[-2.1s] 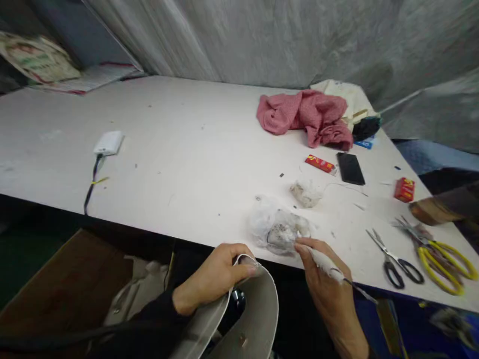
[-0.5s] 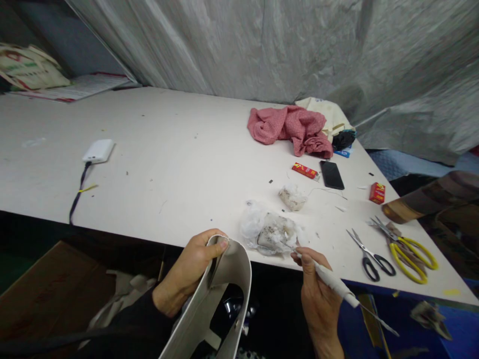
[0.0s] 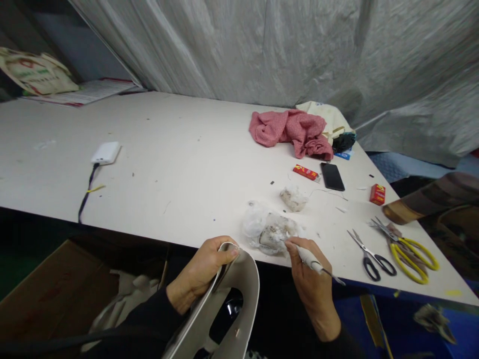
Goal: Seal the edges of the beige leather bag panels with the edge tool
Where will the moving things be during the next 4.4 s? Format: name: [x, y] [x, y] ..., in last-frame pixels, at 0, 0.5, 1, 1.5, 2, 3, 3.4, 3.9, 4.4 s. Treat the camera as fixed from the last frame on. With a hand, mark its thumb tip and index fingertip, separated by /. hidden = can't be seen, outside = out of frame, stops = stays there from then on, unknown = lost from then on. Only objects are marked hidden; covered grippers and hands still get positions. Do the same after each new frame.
beige leather bag: [223, 309] [221, 321] [221, 329] [223, 330] [219, 336] [161, 308] outside [150, 352] [157, 345]
edge tool with white wrapped handle: [310, 260] [320, 270] [301, 266] [291, 254] [278, 343] outside outside outside [222, 354]
left hand: [245, 251]/[237, 255] [249, 264]/[242, 266] [255, 273]/[245, 275] [253, 273]/[247, 273] [252, 275]/[245, 274] [98, 261]/[100, 259] [93, 313]/[96, 315] [100, 317]/[95, 325] [97, 340]/[91, 355]
right hand: [287, 245]/[284, 246] [292, 255]/[283, 257] [276, 260]/[267, 269] [269, 251]/[263, 262] [255, 309]/[249, 303] [278, 313]/[274, 305] outside/[195, 344] outside/[197, 358] [208, 344]/[214, 347]

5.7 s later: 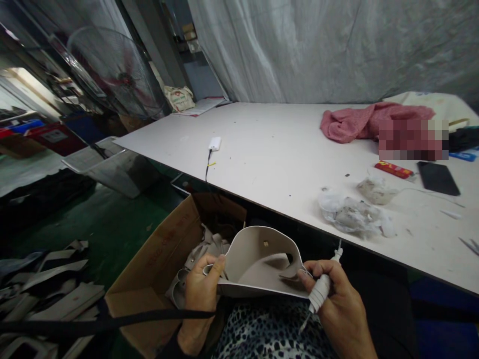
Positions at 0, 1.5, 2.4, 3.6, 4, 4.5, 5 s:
beige leather bag: [258, 264] [257, 266] [258, 273] [263, 295] [249, 292] [274, 264] [300, 245]
edge tool with white wrapped handle: [322, 287] [321, 288] [325, 291] [324, 280] [314, 273] [321, 244] [405, 260]
left hand: [219, 256]/[218, 274] [216, 267]/[205, 279] [215, 278]/[212, 283] [209, 319]/[200, 316] [287, 261]/[303, 250] [306, 236]/[306, 236] [317, 235]/[314, 238]
right hand: [301, 272]/[311, 277] [302, 275]/[306, 277] [304, 278]/[308, 280] [305, 267]/[311, 274] [297, 261]/[302, 270] [310, 229]/[312, 235] [388, 237]/[382, 236]

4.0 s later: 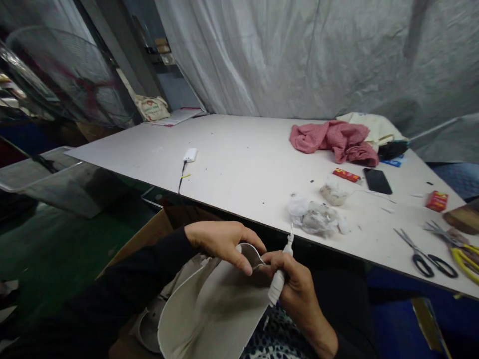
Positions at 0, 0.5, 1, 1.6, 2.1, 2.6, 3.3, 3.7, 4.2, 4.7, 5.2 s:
beige leather bag: [216, 309] [244, 274] [270, 252] [268, 228] [271, 232] stops
edge tool with white wrapped handle: [279, 278] [287, 249] [354, 255] [351, 230] [356, 230] [349, 236] [345, 230] [345, 229] [347, 232] [358, 225] [354, 224]
left hand: [253, 270]/[270, 256] [275, 242]/[275, 242] [285, 241]/[283, 244] [277, 216]/[271, 223] [279, 219]/[272, 226] [280, 219]/[273, 226] [279, 220]/[272, 227] stops
right hand: [264, 268]/[269, 277] [277, 236]/[279, 240] [341, 236]/[337, 235] [341, 224]/[341, 217] [340, 222]/[343, 221] [336, 228]/[337, 222] [339, 224]/[335, 217] [343, 225]/[336, 218] [338, 224]/[336, 221] [348, 217]/[344, 216] [345, 216]/[342, 216]

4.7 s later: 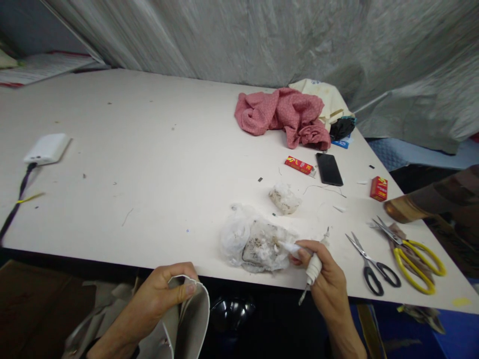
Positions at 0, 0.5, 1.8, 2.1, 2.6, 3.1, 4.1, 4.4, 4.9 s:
beige leather bag: [182, 322] [183, 319] outside outside outside outside outside outside outside
edge tool with white wrapped handle: [314, 266] [308, 253] [314, 312] [307, 321] [282, 320] [279, 338] [308, 314] [304, 332] [276, 332]
left hand: [200, 283]/[195, 292] [199, 283]/[193, 292] [215, 317]/[213, 316] [222, 330]/[221, 327] [222, 341]/[223, 340] [223, 347]/[216, 346] [197, 303]/[195, 310] [191, 322]/[186, 324] [200, 348]/[197, 344]
right hand: [301, 252]/[296, 247] [297, 242]/[294, 238] [281, 283]/[283, 273] [274, 304]/[266, 305] [251, 315]/[246, 330] [245, 326]/[240, 342] [281, 284]/[278, 278] [271, 311]/[261, 310] [232, 326]/[227, 345]

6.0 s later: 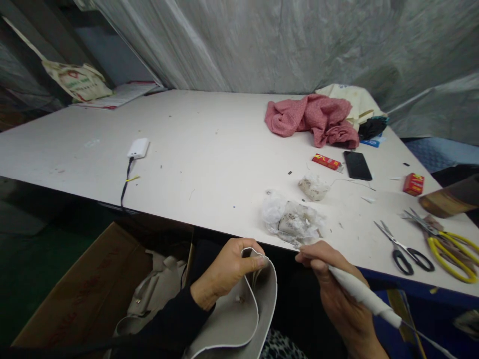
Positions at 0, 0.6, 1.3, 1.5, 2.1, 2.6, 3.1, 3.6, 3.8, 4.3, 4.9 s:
beige leather bag: [241, 311] outside [181, 324] [184, 332] [203, 333] [191, 330] outside outside outside [189, 318] [256, 290]
edge tool with white wrapped handle: [359, 291] [362, 351] [289, 348] [276, 341] [272, 317] [268, 328] [270, 345] outside [261, 344] [316, 292] [347, 267]
left hand: [270, 264]/[264, 263] [197, 236]/[193, 233] [118, 297]/[120, 293] [112, 309]/[117, 304] [127, 347]/[131, 350] [125, 340]/[130, 341] outside [162, 358]/[196, 304] [212, 357]/[248, 316] [228, 241]/[224, 239] [270, 255]/[267, 256]
right hand: [312, 263]/[301, 260] [311, 294]/[307, 282] [259, 330]/[269, 324] [241, 336]/[264, 324] [245, 312]/[270, 296] [243, 318]/[260, 301] [228, 334]/[251, 308] [218, 338]/[240, 334] [229, 316]/[244, 319] [296, 265]/[287, 247] [319, 244]/[315, 240]

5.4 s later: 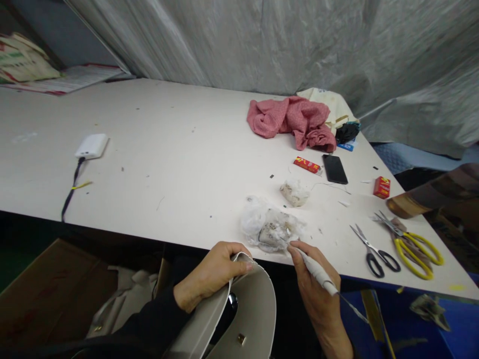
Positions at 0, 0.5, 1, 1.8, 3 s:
beige leather bag: [232, 315] [232, 324] [230, 332] [223, 354] outside
edge tool with white wrapped handle: [317, 271] [323, 276] [308, 279] [312, 278] outside
left hand: [255, 268]/[253, 267] [254, 275]/[253, 274] [253, 281]/[253, 279] [251, 297]/[249, 293] outside
right hand: [293, 250]/[291, 246] [295, 261]/[286, 264] [280, 268]/[272, 274] [285, 267]/[274, 276] outside

